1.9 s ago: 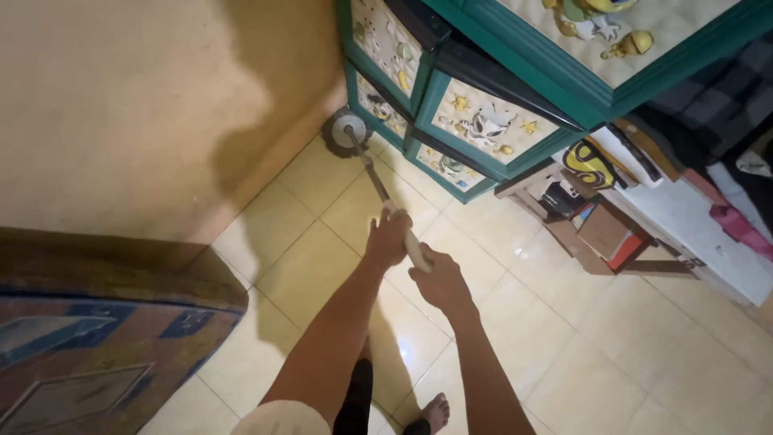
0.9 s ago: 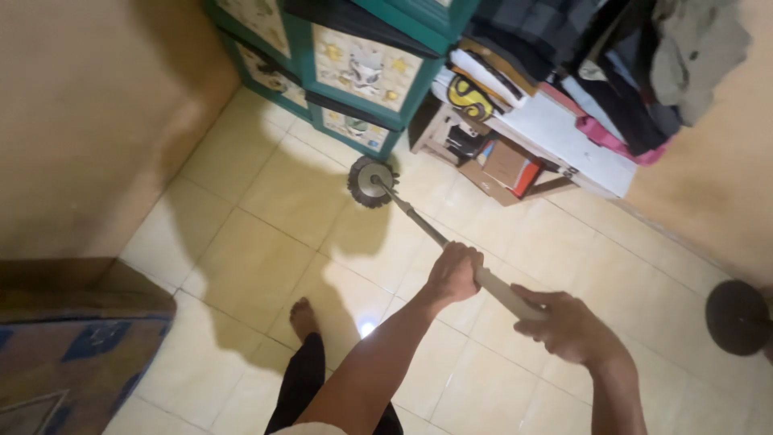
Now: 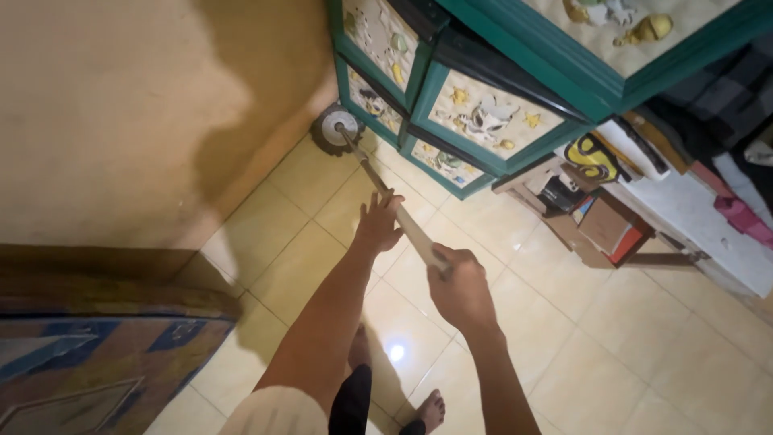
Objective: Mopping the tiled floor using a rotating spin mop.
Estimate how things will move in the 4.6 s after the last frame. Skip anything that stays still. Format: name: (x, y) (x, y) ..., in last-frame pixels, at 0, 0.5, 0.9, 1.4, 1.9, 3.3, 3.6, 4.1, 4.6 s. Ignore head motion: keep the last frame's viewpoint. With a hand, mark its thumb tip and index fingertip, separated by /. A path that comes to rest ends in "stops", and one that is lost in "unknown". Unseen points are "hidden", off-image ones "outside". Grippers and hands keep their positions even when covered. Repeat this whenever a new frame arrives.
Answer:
spin mop with round head: (376, 180) (484, 249) (415, 205) (303, 201) (183, 289) (494, 271) (493, 270) (379, 167) (422, 211)
left hand: (402, 229)/(402, 201) (517, 295)/(510, 291) (448, 248)/(446, 241) (374, 219)/(367, 216) (265, 285)/(254, 276) (543, 336)/(543, 321) (543, 332)/(541, 323) (421, 212)/(420, 191) (457, 262)/(457, 238)
right hand: (431, 268)/(436, 248) (578, 378)/(595, 363) (498, 321)/(511, 304) (414, 262)/(426, 241) (283, 305)/(280, 285) outside/(650, 417) (664, 431)/(664, 406) (445, 252)/(458, 231) (509, 324)/(518, 298)

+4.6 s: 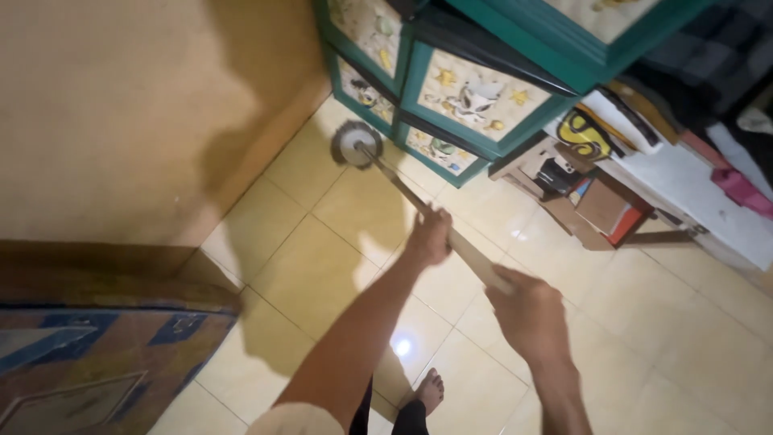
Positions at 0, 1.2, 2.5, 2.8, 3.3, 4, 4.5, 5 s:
spin mop with round head: (408, 193) (356, 158) (365, 203) (242, 229) (246, 271) (421, 172) (284, 264) (299, 277)
left hand: (447, 243)/(446, 220) (385, 207)/(386, 194) (418, 237)/(414, 235) (320, 237)/(313, 241) (320, 271)/(310, 273) (471, 206)/(467, 200) (353, 264)/(346, 259) (364, 281)/(355, 285)
right hand: (490, 289)/(499, 266) (403, 246)/(413, 227) (442, 297)/(450, 273) (319, 275)/(325, 251) (342, 300)/(336, 278) (522, 238)/(527, 213) (384, 299)/(374, 276) (401, 333)/(393, 304)

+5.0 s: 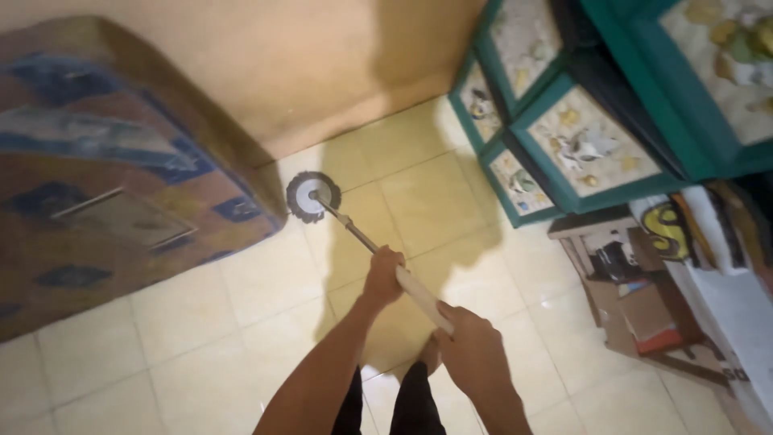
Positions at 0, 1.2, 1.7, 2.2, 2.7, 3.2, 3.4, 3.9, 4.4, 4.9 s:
spin mop with round head: (364, 238) (367, 251) (340, 264) (527, 275) (524, 288) (345, 310) (311, 315) (406, 329) (608, 378) (629, 372)
left hand: (409, 272)/(401, 270) (421, 277)/(414, 270) (403, 290)/(387, 287) (541, 316)/(543, 312) (550, 318)/(548, 313) (395, 314)/(393, 309) (365, 318)/(361, 312) (447, 342)/(442, 336) (599, 412)/(600, 407) (595, 408)/(596, 400)
right hand: (438, 332)/(441, 303) (445, 325)/(451, 305) (433, 339)/(427, 367) (643, 397)/(637, 433) (697, 380)/(696, 412) (432, 361)/(440, 395) (374, 368)/(385, 403) (507, 428)/outside outside outside

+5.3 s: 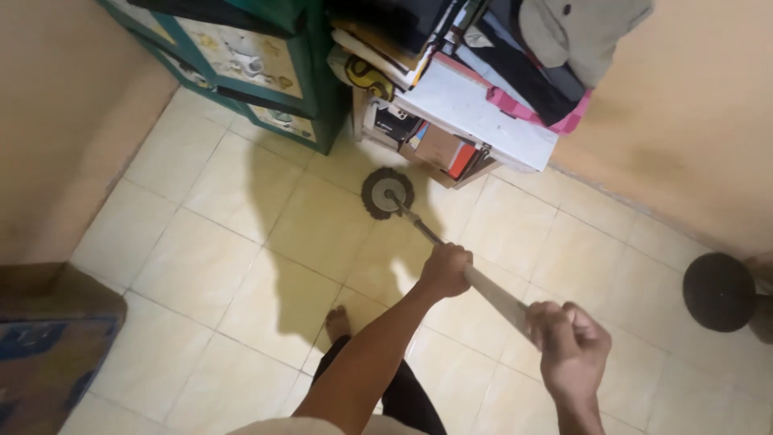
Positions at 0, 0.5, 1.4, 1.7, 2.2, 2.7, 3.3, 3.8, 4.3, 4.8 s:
spin mop with round head: (429, 233) (282, 234) (377, 223) (436, 207) (297, 258) (171, 327) (369, 233) (406, 219) (263, 316) (272, 330)
left hand: (470, 272)/(468, 271) (341, 256)/(336, 250) (424, 245)/(417, 237) (472, 237)/(470, 229) (355, 259)/(348, 250) (257, 310)/(230, 300) (424, 248)/(413, 234) (449, 238)/(446, 225) (320, 296)/(311, 288) (331, 306)/(319, 303)
right hand: (555, 313)/(554, 342) (369, 272)/(364, 293) (477, 265)/(475, 286) (547, 240)/(555, 269) (387, 263)/(389, 283) (225, 362)/(246, 378) (459, 270)/(472, 296) (516, 226)/(529, 249) (329, 313)/(344, 330) (333, 357)/(355, 369)

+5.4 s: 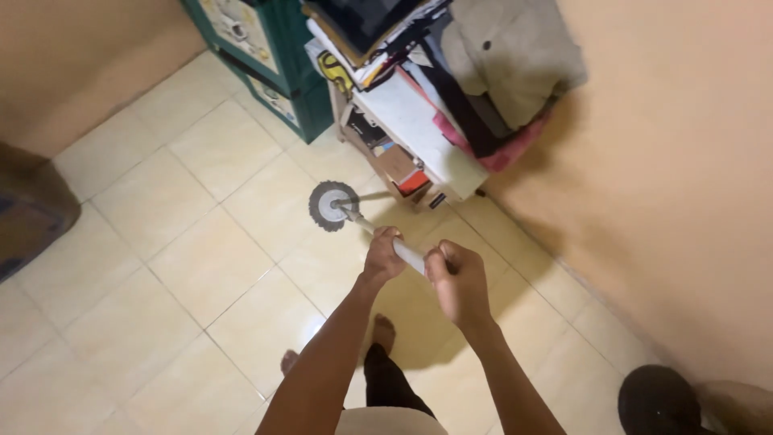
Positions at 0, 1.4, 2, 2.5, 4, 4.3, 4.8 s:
spin mop with round head: (367, 226) (248, 307) (432, 229) (360, 275) (468, 282) (438, 306) outside
left hand: (403, 248)/(402, 242) (315, 292)/(304, 295) (464, 250)/(455, 244) (407, 278)/(401, 271) (499, 295)/(496, 282) (473, 308)/(469, 298) (344, 396)/(334, 391)
right hand: (433, 256)/(432, 277) (307, 318)/(328, 338) (501, 268)/(507, 294) (452, 273)/(466, 297) (591, 317)/(600, 347) (550, 317)/(567, 342) outside

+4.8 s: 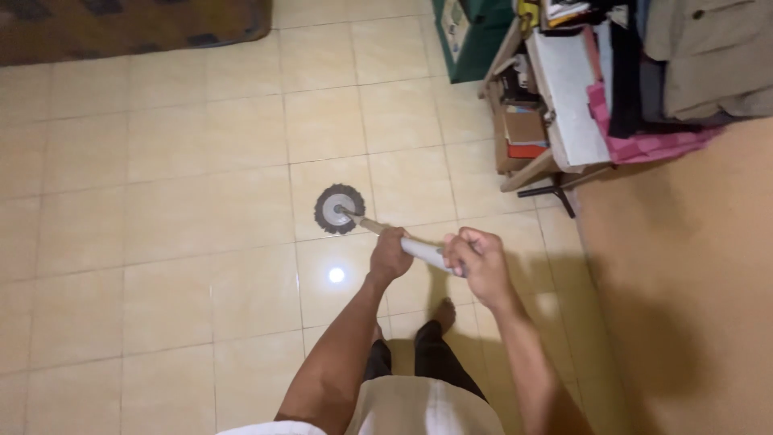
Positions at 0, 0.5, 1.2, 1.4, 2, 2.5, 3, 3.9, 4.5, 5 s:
spin mop with round head: (373, 226) (385, 255) (600, 299) (587, 285) (580, 331) (572, 276) (579, 385) (629, 338) (597, 328) (579, 313)
left hand: (410, 247)/(407, 237) (423, 280)/(419, 270) (587, 350)/(586, 336) (560, 331)/(563, 320) (567, 398)/(568, 384) (552, 339)/(553, 324) outside (592, 391)/(604, 389) (572, 382)/(574, 374) (548, 362)/(551, 356)
right hand: (453, 238)/(462, 260) (464, 296)/(462, 320) (654, 410)/(645, 429) (611, 395)/(611, 380) outside (586, 408)/(577, 393) outside outside outside outside

